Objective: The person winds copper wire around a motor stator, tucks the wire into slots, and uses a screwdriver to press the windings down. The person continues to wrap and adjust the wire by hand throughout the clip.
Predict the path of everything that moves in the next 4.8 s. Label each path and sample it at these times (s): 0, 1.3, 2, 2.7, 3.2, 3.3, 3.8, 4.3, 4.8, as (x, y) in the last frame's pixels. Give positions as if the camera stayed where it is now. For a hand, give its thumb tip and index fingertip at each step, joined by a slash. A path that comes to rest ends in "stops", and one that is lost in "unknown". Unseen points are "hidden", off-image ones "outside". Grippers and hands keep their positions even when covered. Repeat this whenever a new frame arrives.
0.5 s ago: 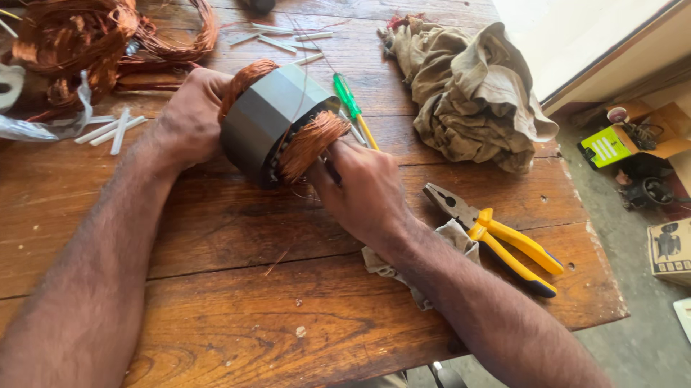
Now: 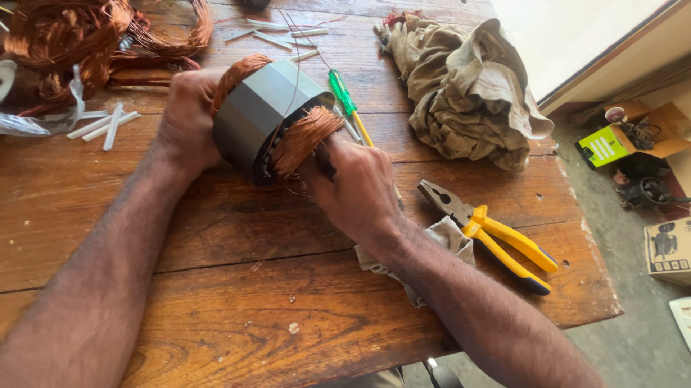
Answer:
thin copper wire strand: (299, 193) (299, 193) (299, 193) (310, 195) (317, 196) (321, 197) (299, 197) (288, 197) (304, 202)
left hand: (254, 100)/(246, 118) (203, 41)/(273, 59) (218, 41)/(252, 89) (227, 49)/(268, 69) (227, 39)/(259, 94) (226, 41)/(259, 96) (227, 41)/(259, 100) (229, 43)/(260, 93) (230, 44)/(260, 91)
right hand: (306, 161)/(313, 151) (321, 162)/(308, 169) (310, 174)/(306, 170) (300, 197)/(309, 196) (333, 179)/(331, 178) (340, 173)/(342, 175) (326, 183)/(317, 180) (318, 198)/(314, 192) (336, 199)/(342, 189)

